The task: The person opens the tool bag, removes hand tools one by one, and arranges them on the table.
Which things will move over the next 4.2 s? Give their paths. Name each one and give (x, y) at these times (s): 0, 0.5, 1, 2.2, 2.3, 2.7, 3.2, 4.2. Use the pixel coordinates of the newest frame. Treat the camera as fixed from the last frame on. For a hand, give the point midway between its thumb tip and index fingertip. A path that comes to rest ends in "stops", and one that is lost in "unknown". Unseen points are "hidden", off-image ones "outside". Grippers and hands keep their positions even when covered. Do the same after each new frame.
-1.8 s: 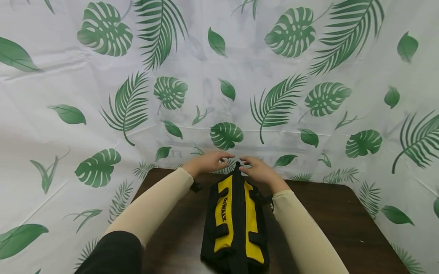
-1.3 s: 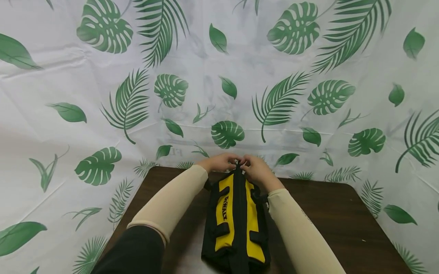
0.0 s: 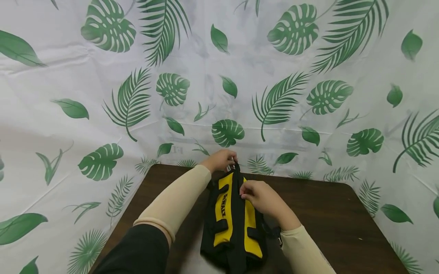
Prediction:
black and yellow tool bag: (233, 218) (234, 218) (232, 218) (236, 213) (236, 213) (237, 210) (237, 208) (235, 203)
left hand: (237, 163) (238, 164) (237, 163) (219, 202) (217, 201) (214, 189) (203, 181) (208, 179)
right hand: (243, 197) (243, 225) (238, 242) (261, 205) (263, 204) (269, 196) (281, 190) (270, 186)

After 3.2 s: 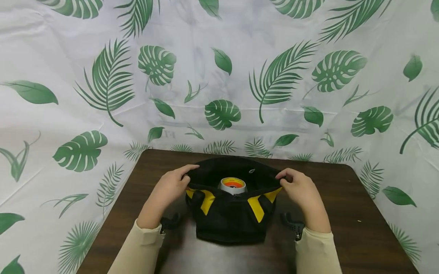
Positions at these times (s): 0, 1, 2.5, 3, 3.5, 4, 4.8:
white tape roll with yellow core: (233, 185) (233, 185) (230, 183) (231, 179) (231, 174) (250, 160) (300, 165)
left hand: (196, 171) (201, 169) (206, 172) stops
right hand: (280, 179) (268, 176) (234, 179) (233, 178) (233, 173) (254, 160) (305, 165)

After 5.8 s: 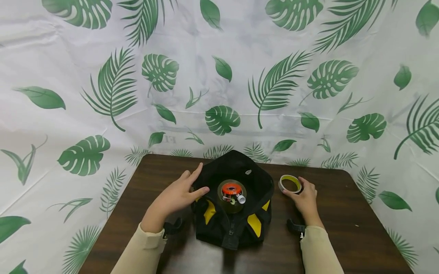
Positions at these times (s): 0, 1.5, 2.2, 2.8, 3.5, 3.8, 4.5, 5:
right hand: (293, 184) (303, 177) (284, 171) (244, 175) (230, 177) (228, 182) (233, 188) (234, 187)

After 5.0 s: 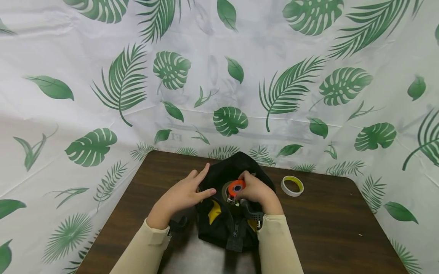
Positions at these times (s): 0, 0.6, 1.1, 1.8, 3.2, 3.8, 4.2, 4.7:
orange tape roll: (237, 188) (245, 174) (261, 173) (301, 175) (313, 190) stops
right hand: (239, 189) (246, 173) (266, 168) (312, 168) (323, 193) (326, 191) (333, 191) (329, 191)

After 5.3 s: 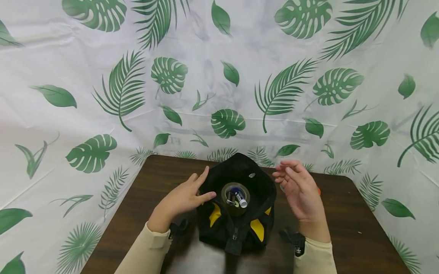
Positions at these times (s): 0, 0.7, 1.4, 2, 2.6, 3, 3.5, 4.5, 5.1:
black and silver utility knife: hidden hidden hidden hidden (237, 185) (243, 175) (265, 167) (330, 192) (335, 198)
right hand: (286, 167) (233, 174) (222, 199) (230, 198) (240, 184) (246, 175) (280, 169) (340, 196) (340, 203)

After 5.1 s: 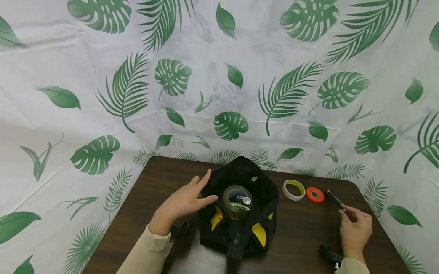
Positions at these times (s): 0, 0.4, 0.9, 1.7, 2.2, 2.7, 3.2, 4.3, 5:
black and silver utility knife: (340, 204) (335, 202) (334, 202) (332, 199) stops
blue and white glue stick: (245, 200) (245, 200) (245, 200) (245, 200) (245, 200) (245, 200) (245, 200) (241, 194) (246, 177)
right hand: (344, 208) (342, 211) (342, 212) (352, 206) (332, 188) (279, 187) (248, 182) (245, 194) (251, 176)

